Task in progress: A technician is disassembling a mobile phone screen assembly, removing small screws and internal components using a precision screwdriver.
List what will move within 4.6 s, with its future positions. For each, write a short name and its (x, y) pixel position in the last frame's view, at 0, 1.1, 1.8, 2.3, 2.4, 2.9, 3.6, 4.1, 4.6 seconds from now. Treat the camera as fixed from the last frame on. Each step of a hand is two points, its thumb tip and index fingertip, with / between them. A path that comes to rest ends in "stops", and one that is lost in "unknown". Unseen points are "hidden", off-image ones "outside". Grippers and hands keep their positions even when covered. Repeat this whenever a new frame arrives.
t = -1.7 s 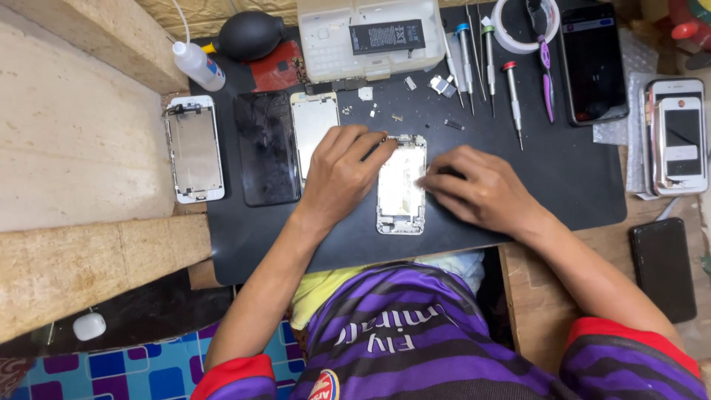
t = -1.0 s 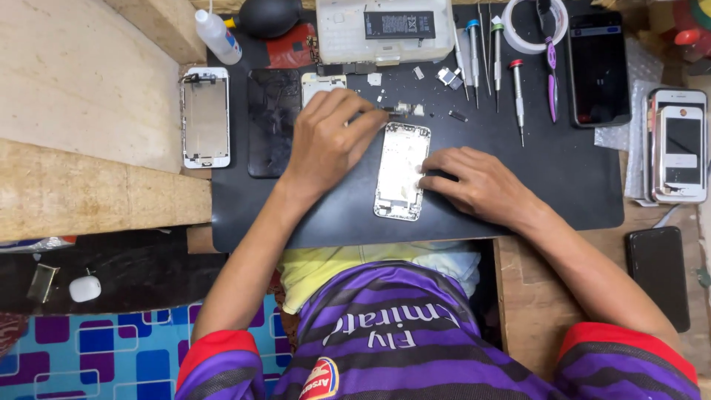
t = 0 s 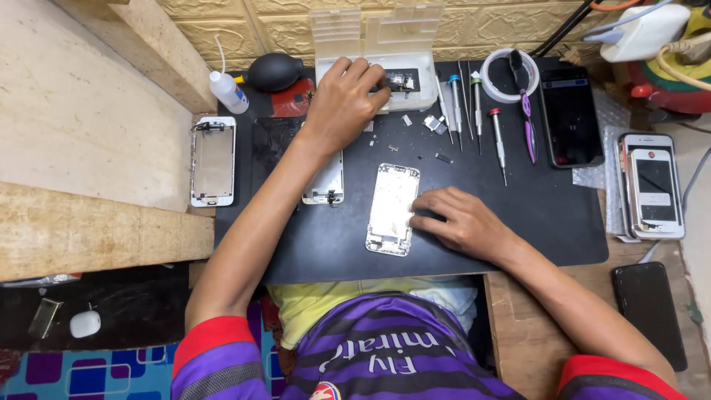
silver phone rear housing: (392, 209) (388, 210) (390, 215) (411, 214) (413, 213) (404, 211) stops
left hand: (377, 81)/(379, 93) (375, 174)/(367, 150) (390, 257)/(363, 215) (372, 242)/(384, 201) (371, 243)/(385, 199) (376, 237)/(379, 194) (373, 235)/(369, 189) (376, 230)/(360, 194) (374, 228)/(358, 198)
right hand: (421, 223)/(413, 220) (415, 232)/(405, 227) (410, 224)/(383, 185) (416, 238)/(423, 191) (415, 236)/(424, 190) (409, 232)/(418, 189) (423, 227)/(428, 184) (514, 146)/(515, 134) (501, 145)/(510, 146)

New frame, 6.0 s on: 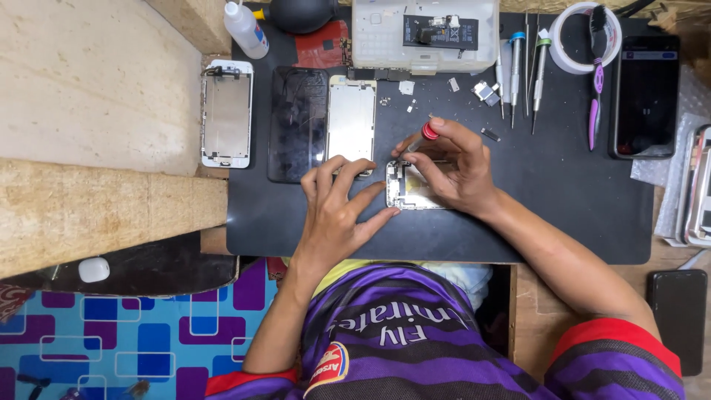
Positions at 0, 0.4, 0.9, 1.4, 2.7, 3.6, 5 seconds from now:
red-capped precision screwdriver: (416, 144) (413, 146) (403, 160) (400, 157) (415, 145) (412, 145) (409, 149)
right hand: (406, 154)/(428, 116) (402, 155)/(423, 121) (394, 168)/(408, 142) (391, 165)/(405, 136) (398, 160)/(429, 115) (401, 159)/(430, 114) (395, 166)/(426, 119)

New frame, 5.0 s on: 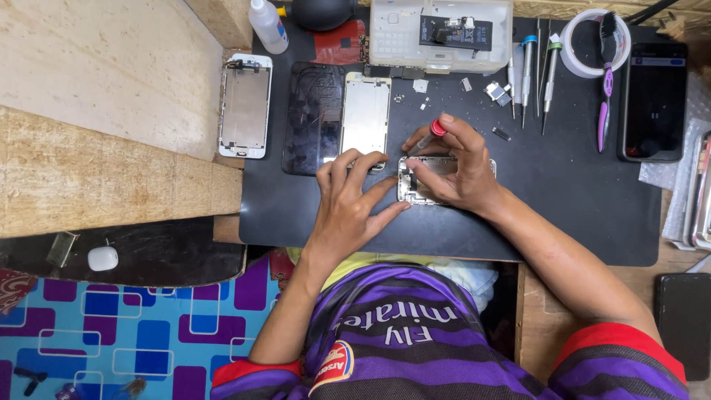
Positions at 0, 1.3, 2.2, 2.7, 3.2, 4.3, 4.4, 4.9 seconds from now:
red-capped precision screwdriver: (423, 142) (421, 147) (421, 151) (423, 147) (435, 135) (442, 129) (447, 121) (426, 161)
right hand: (409, 159)/(442, 111) (405, 162)/(432, 121) (419, 161)/(433, 130) (411, 163)/(435, 124) (418, 153)/(460, 100) (423, 134)/(426, 130) (428, 130)/(431, 122) (417, 170)/(412, 160)

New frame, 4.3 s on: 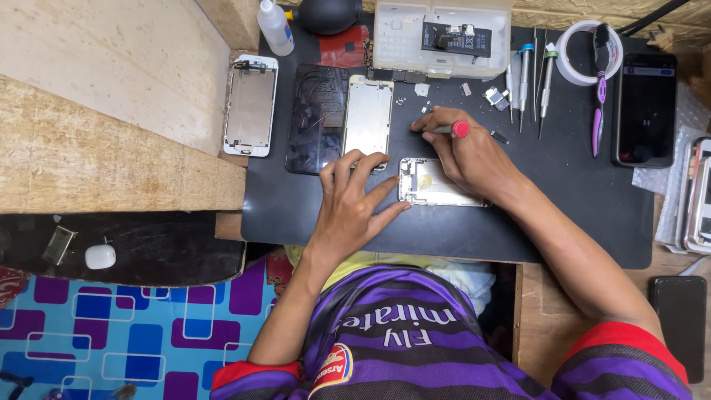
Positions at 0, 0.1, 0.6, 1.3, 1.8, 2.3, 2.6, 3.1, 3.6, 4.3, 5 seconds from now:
red-capped precision screwdriver: (443, 130) (448, 123) (427, 161) (417, 174) (415, 180) (414, 175) (414, 176) (414, 177) (416, 178) (416, 184) (439, 138)
right hand: (425, 135)/(427, 131) (429, 131)/(433, 124) (418, 170)/(414, 160) (409, 171)/(408, 162) (406, 170)/(405, 164) (410, 175)/(407, 162) (412, 175)/(406, 163) (406, 172)/(404, 162) (404, 170)/(403, 162) (406, 170)/(405, 167) (425, 149)/(418, 145)

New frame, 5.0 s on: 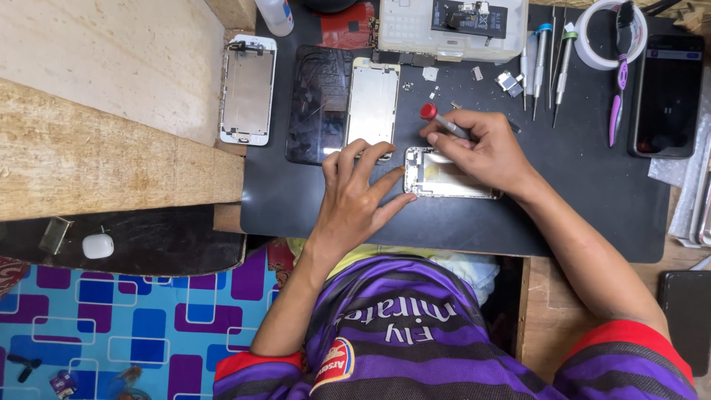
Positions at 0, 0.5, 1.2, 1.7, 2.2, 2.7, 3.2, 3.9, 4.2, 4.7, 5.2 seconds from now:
red-capped precision screwdriver: (449, 126) (448, 105) (432, 106) (448, 108) (423, 164) (420, 161) (424, 160) (443, 128) (429, 101) (425, 106) (430, 166)
right hand: (433, 137)/(426, 133) (443, 119)/(436, 113) (432, 114)/(426, 109) (444, 117)/(436, 112) (420, 159)/(413, 156) (419, 162)/(409, 152) (419, 163)/(412, 152) (439, 130)/(430, 125) (427, 107)/(419, 104) (428, 108)/(418, 105) (424, 164)/(419, 157)

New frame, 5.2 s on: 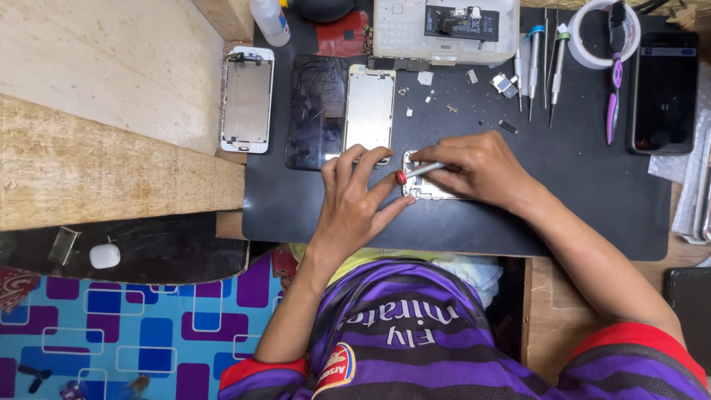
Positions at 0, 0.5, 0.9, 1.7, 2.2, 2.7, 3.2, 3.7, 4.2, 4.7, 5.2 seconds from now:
red-capped precision screwdriver: (427, 169) (421, 182) (429, 167) (437, 108) (444, 106) (441, 109) (438, 113) stops
small black phone component: hidden hidden (417, 160) (425, 118) stops
left hand: (411, 196)/(395, 178) (409, 197)/(397, 176) (411, 196)/(396, 176) (411, 198)/(396, 176) (411, 198)/(396, 176) (411, 197)/(396, 177) (436, 175)/(409, 133) (440, 169)/(414, 128) (440, 175)/(415, 129) stops
right hand: (421, 167)/(416, 160) (417, 172)/(413, 167) (417, 159)/(417, 155) (433, 117)/(429, 115) (439, 114)/(436, 114) (438, 117)/(436, 116) (438, 120)/(437, 115) (438, 122)/(438, 113) (437, 121)/(439, 114) stops

